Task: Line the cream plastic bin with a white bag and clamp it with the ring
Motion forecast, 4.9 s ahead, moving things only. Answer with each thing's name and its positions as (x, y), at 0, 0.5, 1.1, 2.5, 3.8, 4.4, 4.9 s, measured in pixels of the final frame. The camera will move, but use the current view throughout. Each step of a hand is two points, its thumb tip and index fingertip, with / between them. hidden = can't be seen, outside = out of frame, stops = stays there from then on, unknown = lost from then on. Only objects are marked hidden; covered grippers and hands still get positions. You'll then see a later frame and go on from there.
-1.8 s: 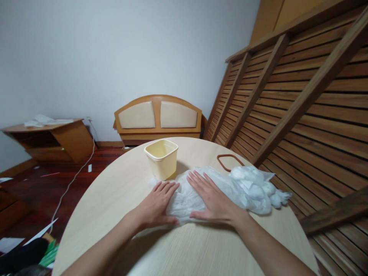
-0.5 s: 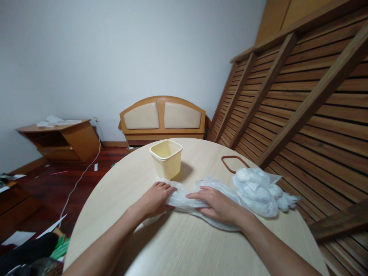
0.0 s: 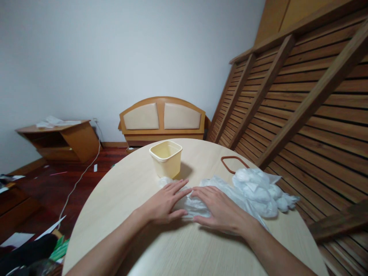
cream plastic bin: (167, 159) (167, 159) (167, 159) (185, 169) (190, 175) stops
white plastic bag: (198, 199) (201, 202) (207, 191) (225, 191) (211, 193) (211, 199) (218, 206)
left hand: (185, 214)/(192, 191) (184, 200)/(188, 194) (161, 168)/(164, 160) (180, 193)/(185, 195) (179, 193)/(177, 174) (177, 189)/(181, 188) (183, 196)/(185, 196)

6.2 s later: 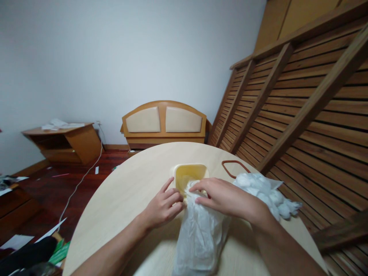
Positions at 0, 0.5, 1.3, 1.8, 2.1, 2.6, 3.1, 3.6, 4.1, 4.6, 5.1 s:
cream plastic bin: (189, 179) (185, 176) (176, 171) (176, 172) (177, 173) (176, 171) (177, 170) (180, 175) (180, 187) stops
white plastic bag: (200, 228) (198, 219) (186, 206) (190, 189) (189, 189) (188, 190) (189, 192) (193, 198) (193, 196) (193, 192) (190, 191)
left hand: (184, 203)/(181, 209) (180, 198)/(188, 197) (166, 185)/(175, 178) (190, 218)/(198, 216) (175, 187)/(177, 188) (168, 177)/(168, 180) (170, 178)/(169, 183) (171, 180)/(169, 184) (164, 170)/(164, 175) (162, 169)/(160, 172) (164, 172)/(161, 177)
right hand: (197, 200)/(191, 192) (199, 185)/(192, 182) (195, 179)/(191, 177) (196, 177)/(192, 176) (195, 177)/(191, 177) (200, 196)/(198, 185) (197, 166)/(192, 168) (199, 165)/(199, 171) (201, 167)/(200, 170) (206, 166)/(202, 166) (202, 163)/(203, 166)

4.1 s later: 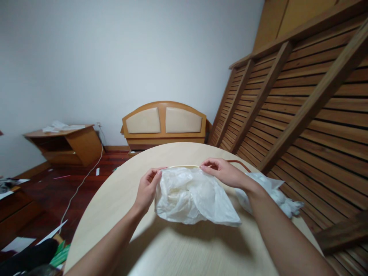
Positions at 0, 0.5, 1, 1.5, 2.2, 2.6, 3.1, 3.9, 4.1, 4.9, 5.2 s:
white plastic bag: (193, 197) (193, 192) (190, 192) (195, 193) (192, 185) (192, 181) (188, 178) stops
left hand: (163, 171)/(163, 176) (161, 169)/(160, 172) (164, 173)/(161, 178) (172, 199)/(173, 179) (174, 190)/(176, 189) (169, 184)/(172, 180) (176, 199)/(178, 188) (170, 184)/(171, 186) (179, 202)/(181, 206) (184, 204)/(189, 206) (182, 197)/(189, 192)
right hand: (200, 167)/(199, 170) (206, 166)/(202, 166) (202, 163)/(203, 166) (217, 177)/(211, 167) (211, 179)/(206, 170) (210, 164)/(209, 163) (210, 164)/(210, 166) (214, 194)/(207, 193) (216, 194)/(211, 191) (207, 194)/(207, 198) (211, 186)/(211, 191)

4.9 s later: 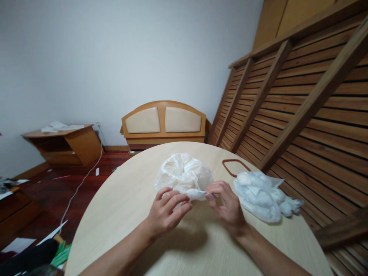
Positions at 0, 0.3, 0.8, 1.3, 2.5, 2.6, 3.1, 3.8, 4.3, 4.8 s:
cream plastic bin: (183, 182) (183, 182) (183, 182) (183, 182) (181, 186) (182, 186) (184, 189) (185, 194) (185, 198) (182, 198)
white plastic bag: (185, 176) (186, 176) (186, 176) (185, 177) (182, 182) (183, 183) (186, 187) (187, 192) (183, 203) (182, 207)
left hand: (184, 203)/(190, 205) (183, 196)/(189, 191) (181, 198)/(183, 199) (192, 210)/(196, 205) (175, 186)/(166, 164) (175, 185)/(168, 165) (174, 185)/(171, 175) (165, 179)/(161, 165) (169, 178)/(169, 178) (167, 179)/(167, 178)
right hand: (207, 193)/(207, 197) (212, 184)/(211, 189) (211, 190)/(208, 185) (213, 191)/(208, 193) (208, 201)/(205, 203) (208, 201)/(206, 204) (208, 175)/(206, 175) (201, 169)/(195, 168) (197, 172)/(195, 176) (191, 178)/(190, 168)

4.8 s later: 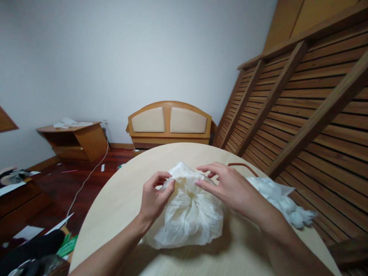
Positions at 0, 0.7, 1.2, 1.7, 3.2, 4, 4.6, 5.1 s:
cream plastic bin: (187, 201) (184, 200) (192, 204) (194, 204) (190, 205) (200, 196) (197, 194) (197, 195)
white plastic bag: (187, 210) (185, 207) (196, 211) (200, 214) (191, 220) (203, 207) (203, 204) (203, 201)
left hand: (173, 180)/(172, 180) (174, 188)/(173, 189) (184, 208)/(179, 209) (185, 212)/(182, 213) (180, 195)/(181, 197) (180, 182)/(176, 178) (179, 179)/(176, 183) (176, 178)/(173, 183)
right hand: (197, 181)/(196, 170) (192, 192)/(189, 182) (204, 172)/(200, 170) (208, 170)/(207, 177) (193, 208)/(188, 195) (215, 178)/(213, 180) (213, 173)/(210, 174) (209, 175)/(204, 175)

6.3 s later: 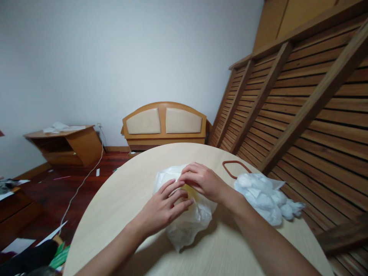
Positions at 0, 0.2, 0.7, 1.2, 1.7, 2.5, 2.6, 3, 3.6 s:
cream plastic bin: (185, 196) (186, 196) (181, 188) (167, 175) (167, 175) (171, 173) (170, 175) (177, 184) (183, 187)
white plastic bag: (187, 210) (189, 210) (189, 195) (171, 173) (170, 174) (172, 174) (173, 175) (179, 181) (188, 190)
left hand: (185, 206)/(193, 201) (183, 208)/(193, 203) (172, 185)/(177, 182) (152, 168)/(151, 164) (151, 167)/(150, 164) (150, 165)/(149, 162) (150, 166)/(149, 162) (158, 173)/(158, 169) (162, 180)/(167, 175)
right hand: (183, 183)/(178, 183) (183, 182)/(179, 182) (190, 169)/(183, 165) (196, 159)/(199, 166) (191, 165)/(192, 162) (195, 164)/(196, 161) (198, 163)/(200, 160) (197, 160)/(192, 158) (196, 172)/(194, 173)

